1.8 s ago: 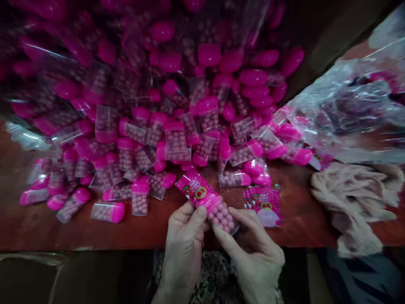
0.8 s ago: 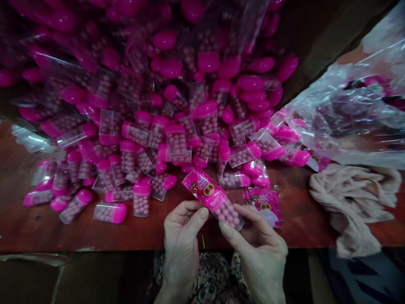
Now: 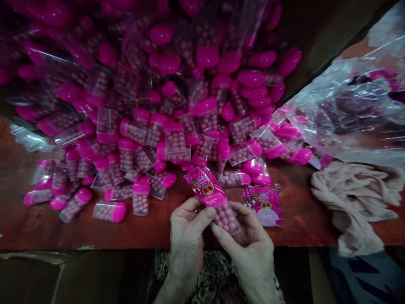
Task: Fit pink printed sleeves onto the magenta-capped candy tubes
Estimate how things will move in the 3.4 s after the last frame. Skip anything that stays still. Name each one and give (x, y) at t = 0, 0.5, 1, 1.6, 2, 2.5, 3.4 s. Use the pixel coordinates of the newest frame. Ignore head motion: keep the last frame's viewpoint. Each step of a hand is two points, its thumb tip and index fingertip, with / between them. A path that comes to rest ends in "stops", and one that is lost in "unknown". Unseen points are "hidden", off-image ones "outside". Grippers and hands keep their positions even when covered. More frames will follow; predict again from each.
magenta-capped candy tube: (223, 214) (224, 214) (221, 225) (222, 230) (221, 229) (223, 221) (226, 218)
pink printed sleeve: (204, 186) (206, 188) (201, 194) (202, 196) (203, 196) (208, 190) (226, 207)
left hand: (215, 206)/(213, 197) (218, 212)/(215, 201) (217, 209)/(214, 210) (224, 209)/(227, 210) (226, 212)/(231, 213) (215, 206)/(227, 201) (229, 221)/(236, 231)
right hand: (216, 223)/(228, 207) (217, 226)/(222, 214) (212, 234)/(214, 217) (212, 237)/(215, 219) (211, 240)/(213, 225) (215, 233)/(224, 212) (229, 224)/(237, 205)

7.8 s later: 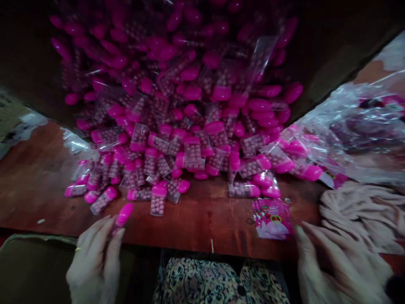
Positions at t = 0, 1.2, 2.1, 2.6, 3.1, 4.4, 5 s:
magenta-capped candy tube: (121, 220) (221, 206) stops
pink printed sleeve: (277, 219) (280, 218) (292, 221) (302, 223) (274, 229) (248, 224) (238, 217)
left hand: (122, 232)/(121, 218) (251, 240)/(251, 229) (270, 220)/(278, 222) (267, 217)/(268, 200) (284, 228)/(285, 231) (252, 221)/(253, 220) (241, 216)/(229, 198)
right hand: (298, 233)/(303, 221) (288, 231)/(286, 221) (295, 235)/(301, 229) (304, 236)/(309, 234) (275, 243)/(274, 234) (267, 239)/(267, 239) (255, 234)/(253, 228)

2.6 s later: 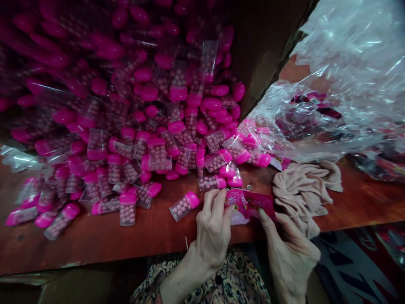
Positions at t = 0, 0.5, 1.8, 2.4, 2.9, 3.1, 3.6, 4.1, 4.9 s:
pink printed sleeve: (256, 205) (234, 215) (211, 215) (202, 211) (198, 215) (198, 218) (194, 223) (190, 220) (149, 216)
left hand: (229, 205)/(229, 190) (239, 212)/(240, 215) (212, 212)/(212, 211) (202, 210)/(193, 195) (197, 216)/(190, 202) (192, 210)/(191, 210) (186, 207)/(182, 220) (185, 223)/(182, 205) (140, 214)/(136, 214)
right hand: (259, 215)/(263, 213) (236, 227)/(235, 219) (226, 225)/(226, 225) (216, 223)/(214, 219) (213, 225)/(209, 219) (213, 224)/(209, 218) (207, 228)/(206, 223) (210, 223)/(205, 223) (188, 215)/(188, 213)

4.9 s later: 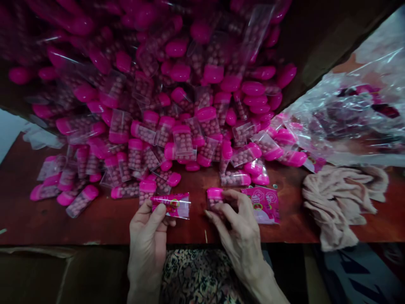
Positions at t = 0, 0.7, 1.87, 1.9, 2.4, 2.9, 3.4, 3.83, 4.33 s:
magenta-capped candy tube: (215, 201) (220, 217) (223, 221) (223, 221) (222, 220) (220, 219) (218, 220) (212, 215) (213, 216)
pink printed sleeve: (171, 206) (182, 205) (199, 207) (199, 207) (198, 201) (195, 200) (196, 201) (190, 191) (209, 206)
left hand: (165, 203)/(158, 203) (176, 203)/(168, 202) (188, 200)/(185, 194) (188, 200)/(185, 193) (206, 208)/(197, 194) (210, 211)/(203, 197) (212, 216)/(215, 206) (201, 203)/(205, 201) (219, 220)/(219, 220)
right hand: (211, 209)/(211, 207) (215, 220)/(221, 198) (215, 230)/(218, 210) (215, 230)/(218, 211) (217, 229)/(217, 212) (212, 229)/(217, 212) (211, 230)/(217, 219) (208, 237)/(217, 204) (215, 231)/(224, 201)

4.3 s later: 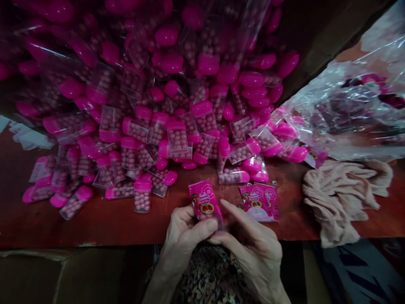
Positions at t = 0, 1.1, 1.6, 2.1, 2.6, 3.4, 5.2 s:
magenta-capped candy tube: (209, 217) (196, 220) hidden hidden hidden hidden hidden
pink printed sleeve: (206, 205) (193, 213) hidden hidden hidden hidden hidden
pink printed sleeve: (256, 203) (256, 203) (257, 202) (259, 200) (236, 210) (219, 210) hidden
left hand: (216, 220)/(216, 220) (199, 228)/(201, 222) unknown
right hand: (212, 232)/(221, 201) (215, 238)/(225, 216) (267, 208)/(268, 199) (273, 211)/(270, 202) (247, 221)/(249, 209) (235, 216)/(232, 210) (146, 208)/(131, 195)

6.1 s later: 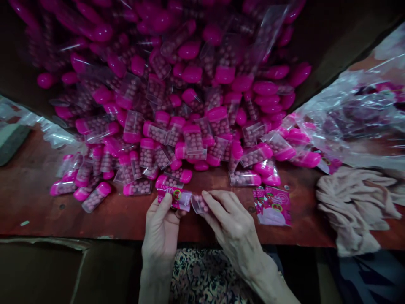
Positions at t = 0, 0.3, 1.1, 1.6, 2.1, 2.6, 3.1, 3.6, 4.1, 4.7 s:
magenta-capped candy tube: (202, 203) (215, 203) (211, 213) (215, 217) (217, 217) (218, 206) (220, 202) (220, 202) (220, 202) (223, 209)
pink printed sleeve: (175, 198) (175, 199) (178, 199) (183, 198) (189, 201) (183, 203) (197, 209) (203, 212) (200, 207) (199, 211)
left hand: (170, 193)/(169, 193) (172, 192)/(170, 193) (175, 195)/(175, 195) (181, 193)/(179, 192) (189, 197)/(187, 196) (181, 196)/(179, 197) (202, 205)/(191, 195) (203, 207)/(194, 208) (191, 204)/(190, 201) (191, 204)/(193, 206)
right hand: (207, 208)/(201, 194) (223, 204)/(212, 189) (207, 220)/(214, 191) (213, 221)/(214, 193) (215, 222)/(217, 194) (220, 212)/(219, 189) (214, 210)/(207, 208) (220, 208)/(212, 204) (232, 209)/(229, 195) (217, 221)/(216, 201)

